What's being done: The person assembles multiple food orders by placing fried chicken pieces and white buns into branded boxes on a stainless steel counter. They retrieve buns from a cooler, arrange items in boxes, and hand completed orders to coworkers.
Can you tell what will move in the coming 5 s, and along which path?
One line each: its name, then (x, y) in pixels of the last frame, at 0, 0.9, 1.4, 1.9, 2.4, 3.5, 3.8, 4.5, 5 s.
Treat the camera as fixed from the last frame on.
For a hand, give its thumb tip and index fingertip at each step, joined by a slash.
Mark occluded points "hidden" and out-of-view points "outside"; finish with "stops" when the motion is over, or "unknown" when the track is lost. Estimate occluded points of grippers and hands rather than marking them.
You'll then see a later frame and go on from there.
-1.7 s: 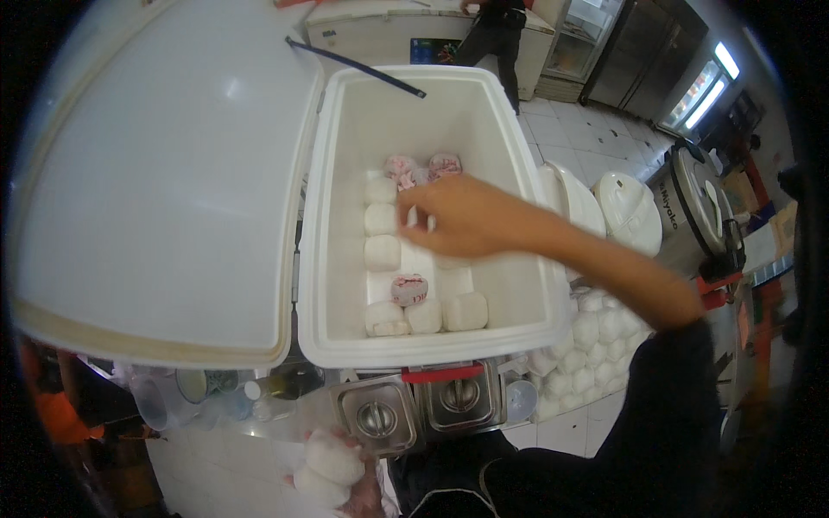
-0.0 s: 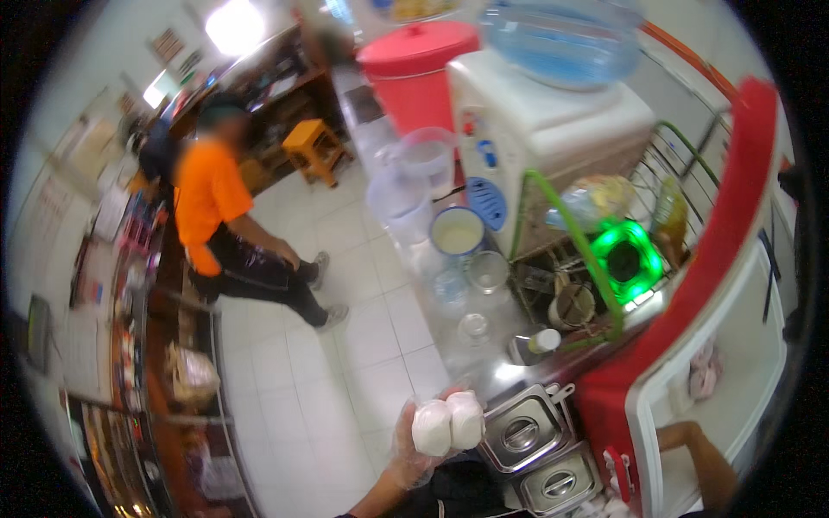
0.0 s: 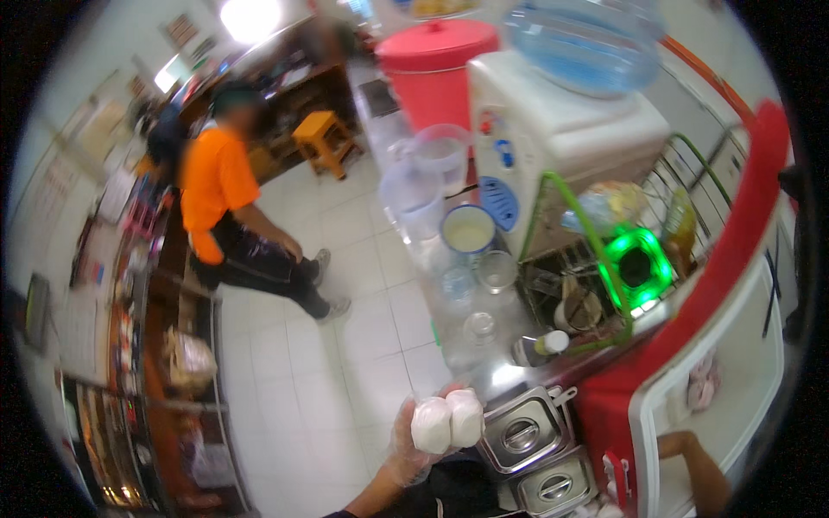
white wrapped bun: (431, 425) (396, 430) (340, 413) (196, 390) (149, 356) (136, 309) stops
white wrapped bun: (465, 417) (431, 414) (375, 400) (213, 377) (156, 346) (140, 306) stops
white wrapped bun: hidden hidden hidden hidden (199, 285) (135, 294) stops
white wrapped bun: hidden hidden hidden hidden (189, 305) (134, 295) (135, 294) (129, 288) (129, 336)
left hand: (400, 395)/(459, 388) (378, 404)/(421, 389) (322, 392)/(368, 374) (192, 382)/(209, 366) (145, 358)/(154, 345) (137, 305)/(140, 312) (137, 309)/(139, 319) (144, 305)/(137, 313) (138, 346)/(140, 348)
right hand: (641, 460)/(645, 443) (643, 416)/(655, 396) (695, 472)/(711, 453) outside (199, 284)/(207, 272) (136, 296)/(141, 297) (138, 293)/(144, 293) (133, 281)/(136, 287) (135, 339)/(137, 336)

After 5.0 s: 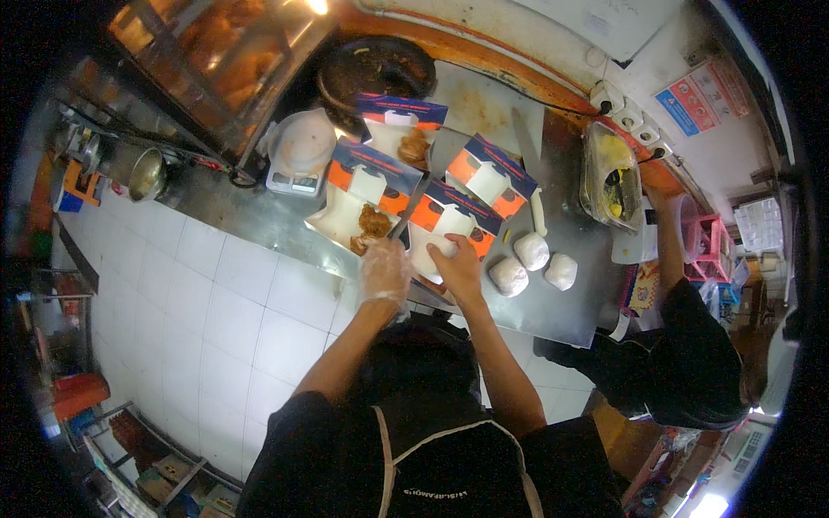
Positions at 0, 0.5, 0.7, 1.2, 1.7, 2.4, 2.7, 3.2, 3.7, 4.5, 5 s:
white wrapped bun: (508, 276) (508, 276) (508, 276) (508, 276) (508, 275) (512, 273) (500, 276) (530, 218) (497, 194) (472, 192) (457, 186)
white wrapped bun: (431, 254) (411, 246) (406, 247) (405, 246) (408, 247) (412, 248) stops
left hand: (402, 254)/(398, 253) (394, 243)/(395, 243) (394, 242)/(393, 244) (393, 248)/(387, 246) (419, 260)/(423, 239) (448, 240)/(443, 217) (472, 191)/(452, 185) (479, 173)/(458, 172) (426, 212)/(429, 208) (419, 208)/(416, 202) (415, 208)/(417, 200)
right hand: (427, 247)/(446, 234) (409, 245)/(424, 230) (407, 265)/(418, 231) (409, 269)/(415, 232) (491, 284)/(508, 265) (482, 278)/(499, 253) (492, 291)/(515, 265) (530, 216)/(523, 212) (496, 196)/(494, 186) (468, 192)/(479, 187) (444, 198)/(468, 180)

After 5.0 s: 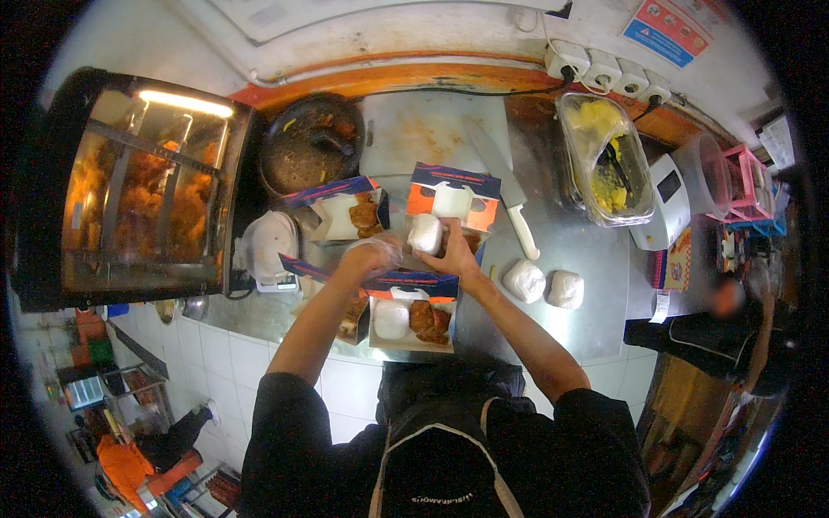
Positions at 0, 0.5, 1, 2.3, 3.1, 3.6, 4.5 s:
white wrapped bun: (525, 281) (525, 281) (525, 281) (525, 281) (525, 281) (525, 281) (392, 220)
orange and blue chicken box: (449, 220) (447, 219) (447, 220) (432, 221) (429, 218) (423, 214) (439, 212)
left hand: (391, 268)/(393, 258) (394, 257)/(389, 251) (391, 259)/(390, 254) (418, 250)/(411, 245) (423, 247)/(403, 240) (424, 244)/(412, 237) (322, 241)/(322, 232)
right hand: (415, 251)/(437, 219) (414, 257)/(428, 222) (427, 265)/(422, 231) (475, 253)/(484, 228) (465, 260)/(452, 234) (461, 260)/(451, 232) (389, 212)/(407, 199)

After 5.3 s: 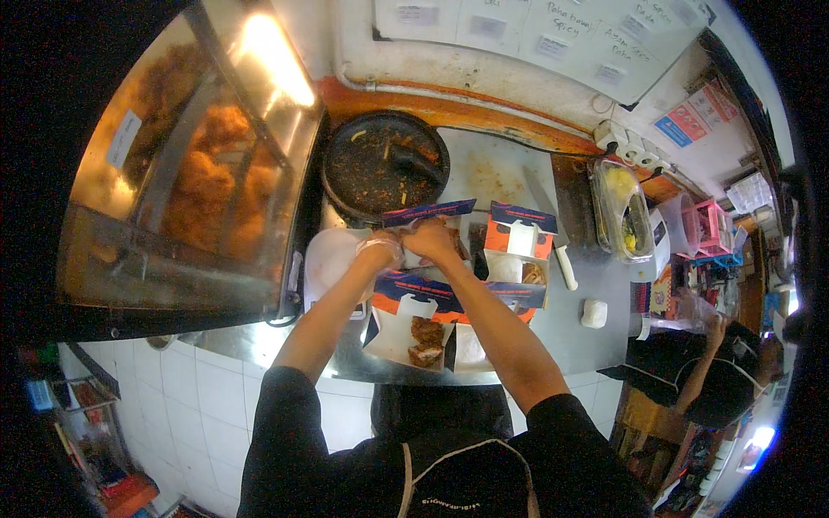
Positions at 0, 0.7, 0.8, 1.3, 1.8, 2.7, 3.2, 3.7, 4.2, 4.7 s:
white wrapped bun: (593, 313) (593, 313) (593, 313) (593, 313) (589, 306) (391, 334) (386, 336) (393, 340) (401, 343) (401, 343)
left hand: (390, 260)/(390, 250) (386, 265)/(391, 255) (385, 264)/(389, 258) (398, 258)/(388, 260) (350, 326)/(337, 311) (370, 337)/(367, 336) (391, 333)/(386, 331) (328, 371)/(326, 357) (253, 363)/(255, 348) (263, 374)/(259, 357)
right hand: (399, 237)/(418, 227) (406, 243)/(421, 219) (408, 245)/(417, 220) (425, 249)/(427, 235) (576, 306)/(600, 294) (378, 338)/(404, 317) (380, 349)/(395, 323) (40, 336)/(39, 297) unknown

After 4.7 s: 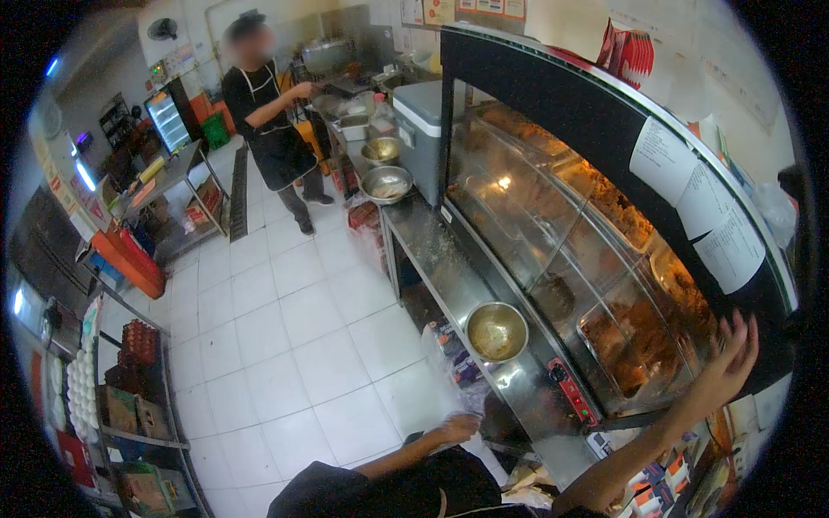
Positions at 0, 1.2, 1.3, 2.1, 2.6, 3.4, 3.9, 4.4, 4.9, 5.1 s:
white-handled knife: (681, 481) (681, 481) (681, 481) (681, 481) (681, 481) (681, 481) (681, 483) (688, 469) (722, 412) (724, 425)
left hand: (470, 432)/(481, 419) outside outside outside outside outside outside outside (678, 495)/(678, 492) (680, 487)/(681, 483)
right hand: (740, 332)/(743, 321) outside outside outside outside outside (658, 502)/(665, 499) (665, 493)/(670, 488) (713, 430)/(713, 424) (713, 443)/(715, 437)

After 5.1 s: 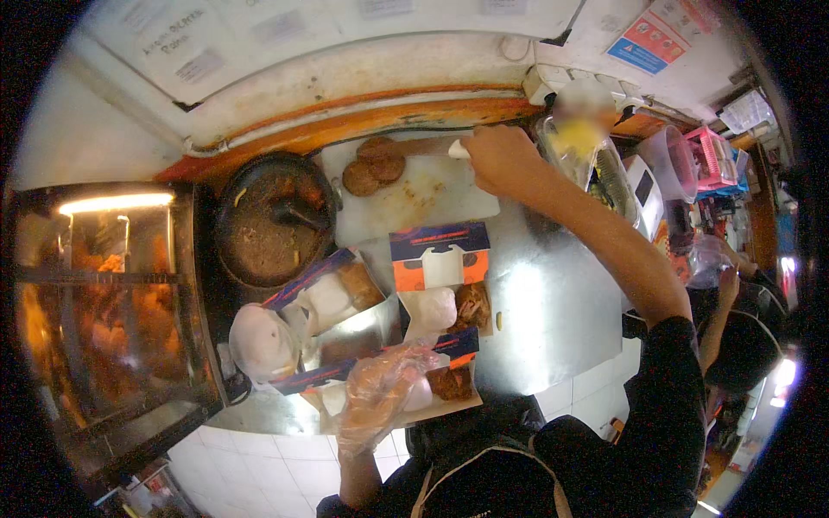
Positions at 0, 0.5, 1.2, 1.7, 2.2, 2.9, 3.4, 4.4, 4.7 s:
white-handled knife: (438, 148) (469, 167) (518, 221) (499, 204) (496, 231) (486, 194) (491, 195) (510, 223) (511, 221)
left hand: (419, 372)/(425, 354) (421, 353)/(419, 323) (451, 371)/(455, 352) (432, 438)/(438, 424) (373, 441)/(377, 425) (333, 350)/(348, 335) (363, 223)/(370, 219) (395, 202)/(381, 177) (404, 191)/(390, 151)
right hand: (478, 168)/(472, 156) (484, 208)/(483, 189) (521, 255)/(524, 233) (521, 247)/(523, 229) (475, 415)/(471, 409) (515, 235)/(528, 215) (504, 239)/(515, 227) (511, 293)/(509, 298) (512, 295)/(510, 297)

